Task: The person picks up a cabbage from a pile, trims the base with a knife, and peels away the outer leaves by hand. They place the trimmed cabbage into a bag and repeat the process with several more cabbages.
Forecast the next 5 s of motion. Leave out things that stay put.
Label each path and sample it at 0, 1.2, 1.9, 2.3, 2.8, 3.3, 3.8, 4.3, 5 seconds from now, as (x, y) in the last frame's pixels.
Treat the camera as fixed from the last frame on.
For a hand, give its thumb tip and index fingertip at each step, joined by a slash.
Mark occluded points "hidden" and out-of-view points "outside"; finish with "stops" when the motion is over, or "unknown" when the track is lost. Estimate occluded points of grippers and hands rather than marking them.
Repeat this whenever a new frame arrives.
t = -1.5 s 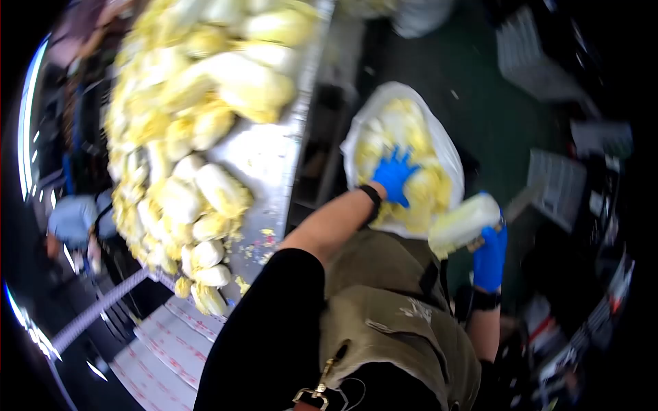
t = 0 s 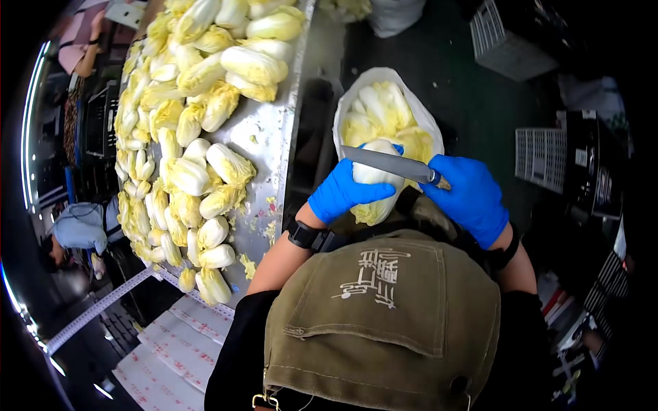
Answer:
knife with wooden handle: (399, 166) (433, 151) (423, 127) (462, 124) (432, 115) (432, 88) (441, 120) (419, 99) (466, 117)
baby napa cabbage: (376, 181) (397, 182) (393, 165) (362, 137) (360, 133) (385, 141) (341, 116) (385, 125) (428, 141)
left hand: (392, 192)/(393, 147) (407, 210)/(416, 168) (401, 189)/(388, 144) (350, 132)/(361, 119) (338, 111)/(365, 110) (371, 123)/(381, 118) (314, 112)/(334, 103) (369, 111)/(373, 90) (395, 120)/(390, 102)
right hand: (428, 187)/(433, 175) (451, 172)/(453, 166) (412, 147)/(408, 144) (445, 132)/(445, 128) (422, 131)/(422, 123) (411, 124)/(409, 109) (438, 113)/(438, 103) (399, 129)/(404, 99) (442, 150)/(438, 121)

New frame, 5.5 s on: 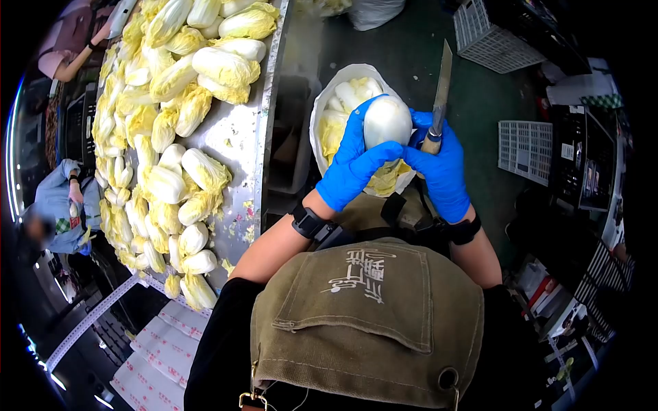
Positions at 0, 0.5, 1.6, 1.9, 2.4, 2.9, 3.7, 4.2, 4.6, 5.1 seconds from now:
knife with wooden handle: (439, 108) (421, 113) (412, 115) (408, 112) (421, 107) (407, 97) (394, 107) (388, 110) (392, 113) (394, 121)
baby napa cabbage: (388, 128) (383, 151) (375, 151) (378, 151) (351, 142) (334, 136) (365, 144) (359, 140) (356, 144) (325, 156)
left hand: (400, 151)/(379, 101) (397, 163)/(381, 121) (381, 180)/(379, 118) (386, 176)/(380, 117) (366, 159)/(354, 115) (308, 118)/(332, 103) (383, 165)/(369, 115) (368, 156)/(349, 107) (367, 170)/(362, 110) (329, 155)/(336, 131)
right hand: (399, 151)/(410, 119) (397, 160)/(403, 131) (387, 169)/(396, 130) (388, 164)/(400, 130) (399, 146)/(404, 123) (385, 138)/(387, 116) (377, 163)/(381, 135) (370, 163)/(381, 127) (369, 167)/(379, 130) (393, 164)/(395, 137)

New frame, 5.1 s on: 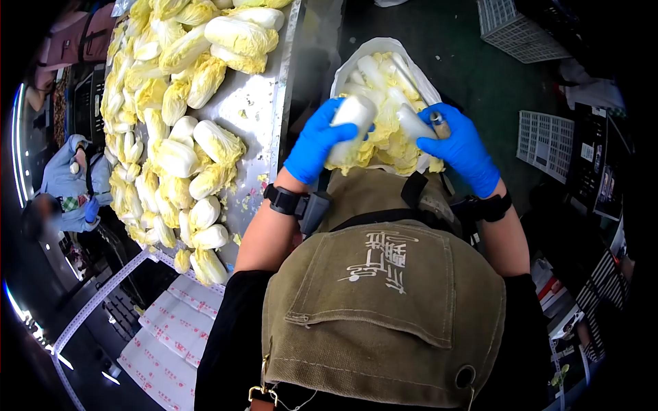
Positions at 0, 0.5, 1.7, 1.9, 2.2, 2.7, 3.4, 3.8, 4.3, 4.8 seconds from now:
knife with wooden handle: (424, 98) (431, 88) (449, 92) (428, 80) (440, 78) (447, 86) (471, 92) (442, 78) (428, 86) (408, 122)
baby napa cabbage: (350, 129) (362, 134) (370, 135) (385, 122) (393, 111) (394, 118) (352, 116) (397, 114) (362, 120) (357, 139)
left hand: (355, 128)/(361, 103) (334, 103)/(381, 100) (376, 127)/(392, 90) (365, 93)/(389, 81) (398, 131)/(396, 76) (410, 154)/(404, 83) (312, 75)/(370, 58) (398, 112)/(394, 71) (371, 125)/(368, 90) (372, 147)/(378, 104)
right hand: (421, 142)/(423, 114) (419, 132)/(418, 120) (422, 141)/(424, 125) (400, 143)/(410, 106) (404, 139)/(417, 97) (405, 144)/(424, 102) (432, 132)/(437, 116) (404, 136)/(420, 96) (427, 128)/(434, 110) (435, 145)/(443, 125)

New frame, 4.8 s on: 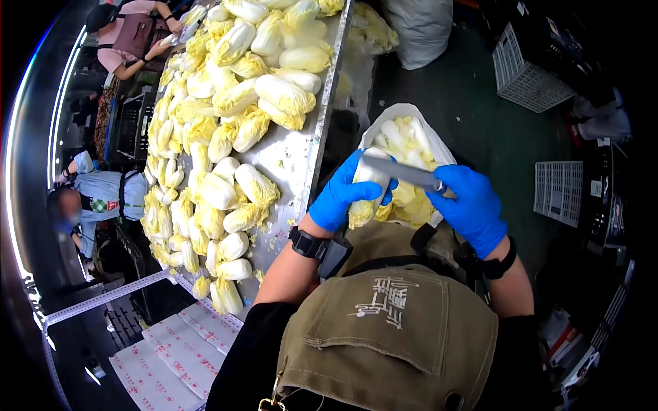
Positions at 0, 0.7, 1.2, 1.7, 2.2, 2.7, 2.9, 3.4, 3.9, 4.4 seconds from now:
knife with wooden handle: (409, 175) (440, 156) (410, 198) (441, 168) (404, 152) (382, 144) (382, 139) (314, 116) (295, 138) (356, 126)
baby napa cabbage: (368, 187) (384, 218) (395, 203) (325, 186) (199, 117) hidden hidden hidden hidden hidden
baby napa cabbage: (216, 191) (216, 191) (216, 191) (216, 191) (216, 191) (216, 191) (216, 191) (206, 187) (256, 160) (324, 195)
left hand: (377, 191)/(386, 161) (390, 241)/(404, 203) (407, 225)/(407, 179) (282, 163)/(320, 139) (174, 129)/(186, 110) (170, 87)/(157, 82) (150, 136)/(152, 132) (215, 178)/(194, 189) (253, 181)/(223, 159) (333, 216)/(334, 164)
right hand: (431, 193)/(437, 176) (458, 176)/(462, 173) (446, 214)/(449, 203) (441, 190)/(446, 191) (410, 178)/(415, 181) (385, 171)/(390, 171) (385, 170)/(387, 163) (322, 143)/(321, 138) (289, 139)/(278, 137) (366, 167)/(366, 144)

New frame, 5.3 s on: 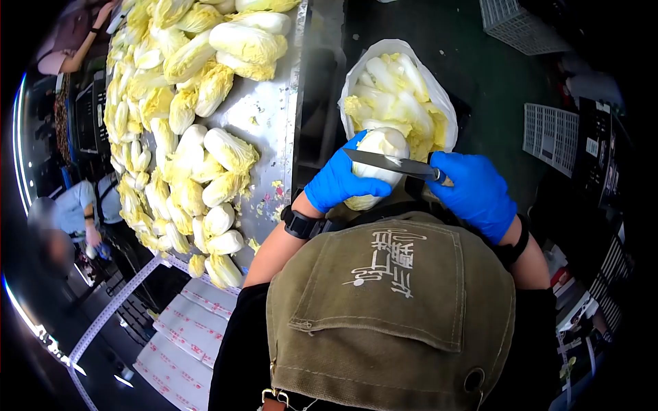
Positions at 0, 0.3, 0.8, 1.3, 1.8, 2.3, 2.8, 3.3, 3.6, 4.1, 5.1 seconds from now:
knife with wooden handle: (399, 164) (410, 165) (442, 120) (437, 94) (438, 96) (438, 88) (441, 88) (466, 99) (459, 94) (450, 96) (428, 102)
baby napa cabbage: (377, 164) (386, 166) (387, 154) (393, 139) (399, 128) (404, 119) (392, 116) (420, 113) (419, 115) (405, 110) (389, 129)
left hand: (391, 192)/(389, 135) (402, 191)/(397, 137) (398, 188)/(398, 123) (398, 114)/(402, 106) (401, 115)/(405, 104) (401, 107)/(394, 92) (395, 103)/(389, 86) (388, 97)/(377, 91) (411, 101)/(404, 79) (409, 107)/(404, 89) (403, 127)/(401, 110)
right hand: (430, 181)/(436, 172) (437, 177)/(441, 171) (445, 154)/(444, 146) (416, 119)/(421, 106) (416, 122)/(420, 101) (413, 118)/(421, 100) (421, 110)/(432, 97) (430, 113)/(437, 100) (428, 117)/(435, 93) (419, 111)/(426, 93) (407, 129)/(406, 115)

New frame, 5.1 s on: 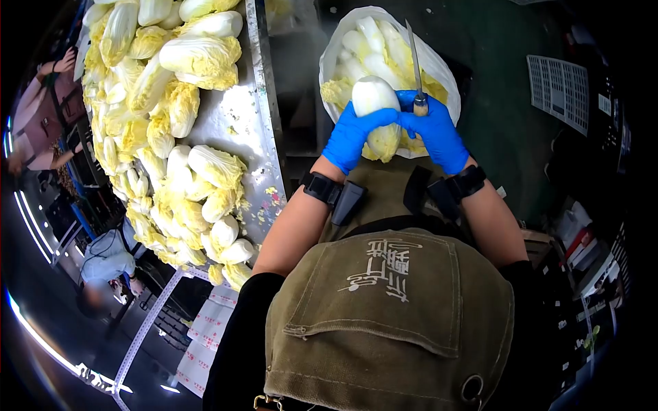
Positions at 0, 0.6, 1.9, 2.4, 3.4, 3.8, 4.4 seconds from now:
knife with wooden handle: (417, 77) (435, 75) (487, 73) (440, 71) (404, 63) (404, 83) (446, 82)
baby napa cabbage: (377, 115) (338, 123) (358, 146) (395, 132) (384, 114) (380, 140) (337, 145)
left hand: (392, 114)/(387, 91) (343, 115)/(340, 95) (323, 135)/(366, 97) (417, 151)/(391, 84) (377, 92)/(389, 83) (379, 136)/(391, 110) (342, 129)/(362, 113)
right hand: (397, 114)/(395, 96) (426, 102)/(427, 86) (462, 101)/(457, 90) (418, 139)/(423, 104) (404, 88)/(403, 85) (407, 126)/(394, 104) (434, 100)/(425, 81)

